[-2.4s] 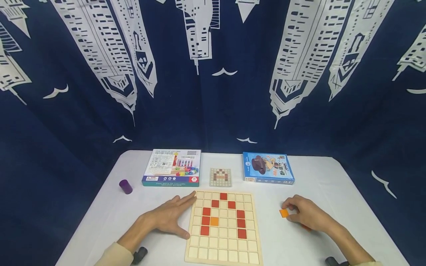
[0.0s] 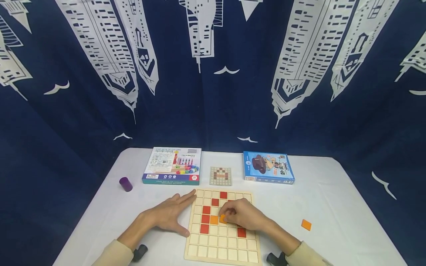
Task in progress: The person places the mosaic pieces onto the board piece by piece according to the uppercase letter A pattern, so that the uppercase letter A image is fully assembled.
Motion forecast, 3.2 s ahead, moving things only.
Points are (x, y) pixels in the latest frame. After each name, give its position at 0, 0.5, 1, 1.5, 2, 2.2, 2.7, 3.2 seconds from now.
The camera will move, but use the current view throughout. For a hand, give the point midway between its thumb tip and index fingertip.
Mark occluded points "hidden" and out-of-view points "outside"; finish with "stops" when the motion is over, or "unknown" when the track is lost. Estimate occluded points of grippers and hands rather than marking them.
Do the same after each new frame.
orange square tile: (306, 225) (306, 225) (306, 225) (306, 225) (306, 224) (306, 223) (306, 222) (292, 213)
right hand: (226, 217) (224, 219) (225, 219) (225, 219) (257, 209) (283, 210) (307, 223) (294, 213)

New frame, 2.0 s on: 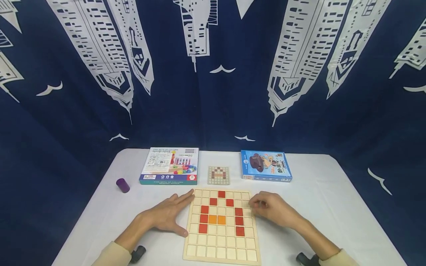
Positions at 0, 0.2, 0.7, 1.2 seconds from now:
orange square tile: (303, 221) (303, 221) (303, 220) (289, 211)
right hand: (255, 208) (281, 208) (305, 220) (291, 211)

